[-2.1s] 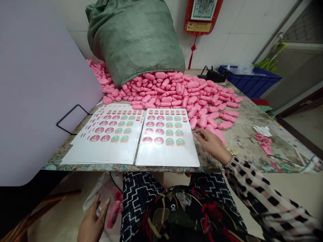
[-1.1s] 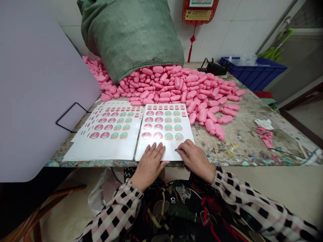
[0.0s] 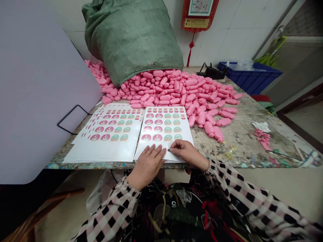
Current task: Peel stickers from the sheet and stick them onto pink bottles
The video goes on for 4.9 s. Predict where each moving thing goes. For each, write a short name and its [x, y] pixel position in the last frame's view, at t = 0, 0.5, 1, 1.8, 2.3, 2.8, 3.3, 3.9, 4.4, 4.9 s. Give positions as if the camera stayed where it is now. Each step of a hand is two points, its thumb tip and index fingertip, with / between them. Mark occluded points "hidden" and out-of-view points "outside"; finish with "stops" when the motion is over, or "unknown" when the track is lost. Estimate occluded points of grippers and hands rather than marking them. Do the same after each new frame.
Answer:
white sheet of round stickers: [165, 132] [165, 133] [159, 135] [111, 133] [109, 130] stops
pink plastic bottle: [209, 129] [209, 129] [209, 129] [209, 129] [209, 129] [209, 125] [176, 163] [177, 150] [180, 127] [183, 129]
small metal blade tool: [170, 150] [178, 149] [175, 155] [170, 166] [176, 166] [183, 167] [191, 167] hidden hidden hidden
left hand: [164, 161]/[166, 151] [164, 157]/[166, 155] [150, 157]/[155, 158] [100, 153]/[101, 148] [100, 149]/[101, 146] [116, 167]/[115, 165] [170, 147]/[188, 159] [182, 151]/[183, 142] [182, 131]/[180, 131] [187, 134]/[187, 127]
right hand: [171, 150]/[172, 151] [175, 153]/[180, 150] [171, 161]/[169, 162] [171, 170]/[167, 166] [204, 136]/[201, 135] [208, 128]/[211, 122] [188, 170]/[178, 156] [192, 121]/[191, 117] [195, 118]/[194, 121] [191, 120]/[190, 122]

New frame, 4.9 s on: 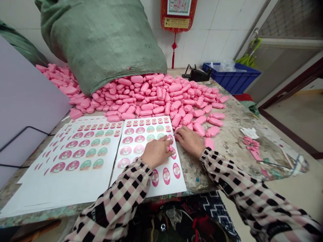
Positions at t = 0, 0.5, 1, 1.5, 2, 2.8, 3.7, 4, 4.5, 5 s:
pink plastic bottle: [168, 147] [167, 150] [167, 150] [168, 151] [168, 151] [168, 151] [167, 152] [168, 154] [169, 153] [153, 158]
left hand: [173, 153]/[173, 142] [174, 156]/[174, 144] [174, 157]/[174, 145] [174, 157]/[174, 146] [174, 157]/[174, 146] [174, 157]/[174, 146] [175, 158]/[175, 145] [176, 160]/[176, 146] [177, 160]/[176, 146] [149, 141]/[162, 143]
right hand: [177, 134]/[177, 135] [177, 136]/[178, 137] [177, 137]/[177, 138] [178, 137]/[178, 138] [179, 138]/[180, 139] [176, 136]/[176, 137] [174, 136]/[177, 138] [174, 137]/[177, 138] [173, 135]/[176, 136] [178, 144]/[181, 146]

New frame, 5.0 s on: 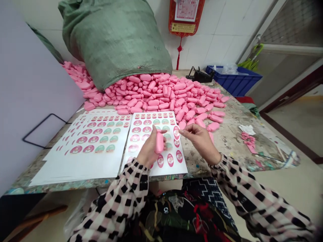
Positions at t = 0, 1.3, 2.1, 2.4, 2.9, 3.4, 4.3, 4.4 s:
pink plastic bottle: [159, 142] [162, 148] [162, 153] [164, 155] [102, 209] hidden hidden hidden
pink plastic bottle: [210, 136] [210, 136] [210, 136] [210, 136] [210, 136] [210, 136] [170, 146] [172, 143]
pink oval sticker: [176, 132] [162, 149] [163, 153] [164, 155] [99, 214] hidden hidden hidden
left hand: [157, 128]/[167, 132] [151, 132]/[170, 134] [168, 152]/[166, 147] [171, 158]/[170, 152] [105, 198]/[114, 190] [98, 211]/[96, 215] [173, 149]/[170, 150] [175, 147]/[172, 145]
right hand: [181, 131]/[184, 133] [167, 145]/[171, 147] [171, 149]/[173, 152] [169, 146]/[173, 143] [197, 140]/[201, 137] [210, 140]/[214, 139] [184, 138]/[184, 138] [182, 138]/[182, 138]

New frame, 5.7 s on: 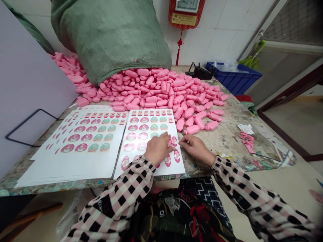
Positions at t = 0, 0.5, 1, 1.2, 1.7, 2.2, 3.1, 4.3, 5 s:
pink plastic bottle: [170, 143] [170, 143] [169, 143] [169, 144] [170, 144] [159, 151] [159, 157] hidden hidden
pink plastic bottle: [192, 129] [192, 129] [192, 129] [192, 129] [192, 129] [192, 129] [192, 129] [189, 131] [154, 165]
pink oval sticker: [175, 141] [175, 141] [174, 142] [174, 141] [179, 137] [164, 148] [163, 151] hidden hidden
small metal blade tool: [181, 143] hidden hidden hidden hidden hidden hidden hidden [181, 157]
left hand: [174, 148]/[171, 139] [175, 149]/[172, 137] [175, 150]/[172, 135] [176, 151]/[173, 135] [177, 150]/[173, 135] [153, 131]/[169, 136] [156, 138]/[169, 145] [89, 220]/[88, 219] [166, 170]/[164, 165]
right hand: [181, 143]/[181, 145] [179, 137]/[179, 138] [178, 139]/[180, 140] [177, 139]/[180, 139] [183, 135]/[185, 138] [170, 145]/[174, 147] [167, 149]/[171, 151] [195, 134]/[191, 129] [184, 162]/[179, 160]

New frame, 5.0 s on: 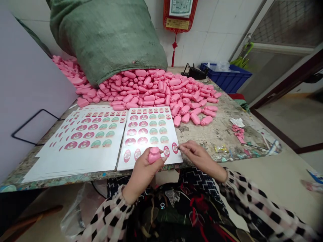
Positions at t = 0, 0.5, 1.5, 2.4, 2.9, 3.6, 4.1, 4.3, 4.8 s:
pink plastic bottle: [154, 156] [170, 151] [170, 152] [170, 152] [169, 150] [170, 149] [169, 148] [168, 149] [163, 150]
pink oval sticker: [175, 148] [175, 148] [175, 148] [175, 148] [175, 148] [175, 148] [175, 147] [181, 145] [168, 148]
left hand: [166, 157]/[163, 154] [174, 157]/[172, 150] [173, 157]/[172, 146] [173, 158]/[172, 145] [174, 158]/[172, 141] [175, 159]/[174, 140] [176, 159]/[173, 139] [175, 159]/[172, 141] [157, 135]/[167, 139]
right hand: [181, 151]/[177, 151] [182, 143]/[181, 144] [183, 150]/[182, 151] [179, 143]/[179, 145] [178, 145]/[181, 147] [178, 145]/[181, 147] [178, 145]/[182, 148] [185, 144]/[187, 147] [174, 146]/[177, 148]

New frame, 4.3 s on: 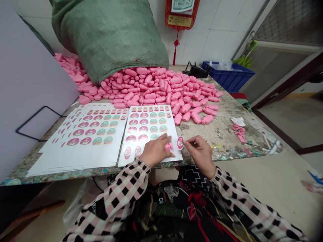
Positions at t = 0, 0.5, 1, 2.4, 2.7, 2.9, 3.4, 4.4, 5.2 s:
pink plastic bottle: [168, 147] [163, 147] [164, 148] [94, 197] [98, 225] hidden hidden hidden hidden
pink plastic bottle: [178, 118] [178, 118] [178, 118] [177, 120] [177, 117] [181, 121] [155, 170] [160, 152] [160, 152]
pink oval sticker: [180, 143] [168, 145] [165, 148] hidden hidden hidden hidden hidden hidden
left hand: [174, 157]/[172, 138] [157, 132]/[167, 136] [157, 133]/[170, 135] [103, 191]/[105, 189] [93, 217]/[90, 215] [103, 199]/[103, 202] [158, 158]/[165, 157] [164, 157]/[164, 145] [164, 157]/[164, 145]
right hand: [185, 141]/[187, 144] [173, 143]/[176, 145] [169, 146]/[172, 148] [179, 118]/[183, 117] [174, 118]/[180, 114] [179, 118]/[184, 113] [161, 175]/[157, 156] [173, 145]/[172, 146] [173, 147]/[173, 149]

